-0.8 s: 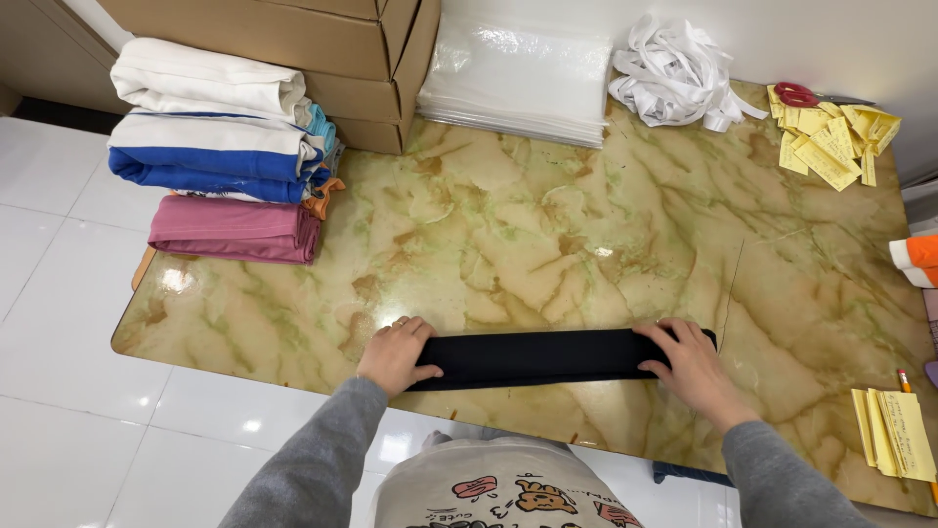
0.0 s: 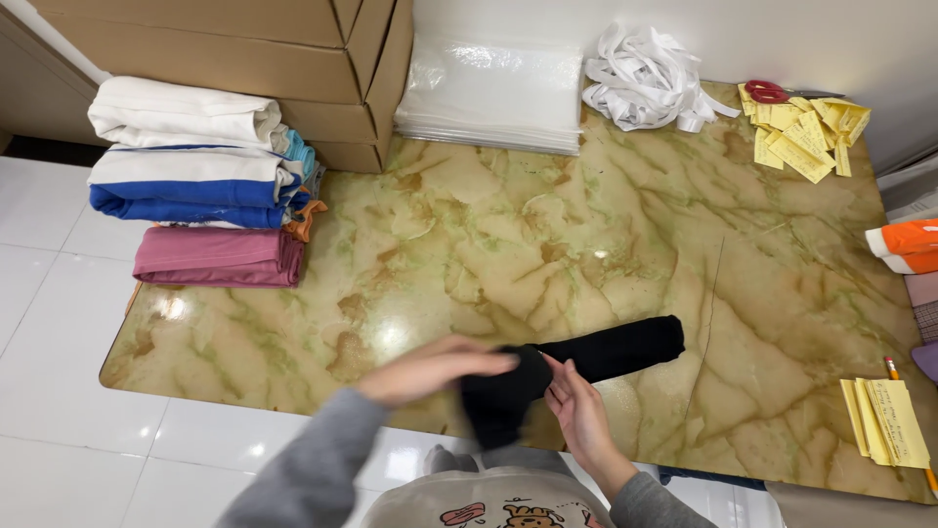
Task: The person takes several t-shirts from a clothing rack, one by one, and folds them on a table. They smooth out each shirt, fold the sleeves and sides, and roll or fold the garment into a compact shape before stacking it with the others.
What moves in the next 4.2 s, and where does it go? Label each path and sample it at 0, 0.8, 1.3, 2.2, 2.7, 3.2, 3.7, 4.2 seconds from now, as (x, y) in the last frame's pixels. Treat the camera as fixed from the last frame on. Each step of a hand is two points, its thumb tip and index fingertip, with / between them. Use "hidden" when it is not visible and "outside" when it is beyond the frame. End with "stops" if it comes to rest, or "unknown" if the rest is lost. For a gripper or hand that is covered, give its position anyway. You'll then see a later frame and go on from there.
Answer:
black folded t-shirt: (557, 370) (610, 325) (464, 336) (311, 360) (163, 286) (178, 253) (193, 238) (190, 241)
left hand: (510, 364)/(497, 362) (591, 370)/(613, 319) (427, 371)/(428, 311) (273, 388)/(227, 340) (91, 271)/(91, 251) (117, 235)/(118, 226) (148, 219)/(123, 213) (243, 277)/(198, 216)
right hand: (568, 372)/(550, 360) (682, 324)/(687, 334) (505, 303)/(510, 304) (359, 320)/(372, 333) (226, 275)/(250, 259) (230, 244)/(280, 236) (237, 220)/(297, 214) (300, 262)/(330, 250)

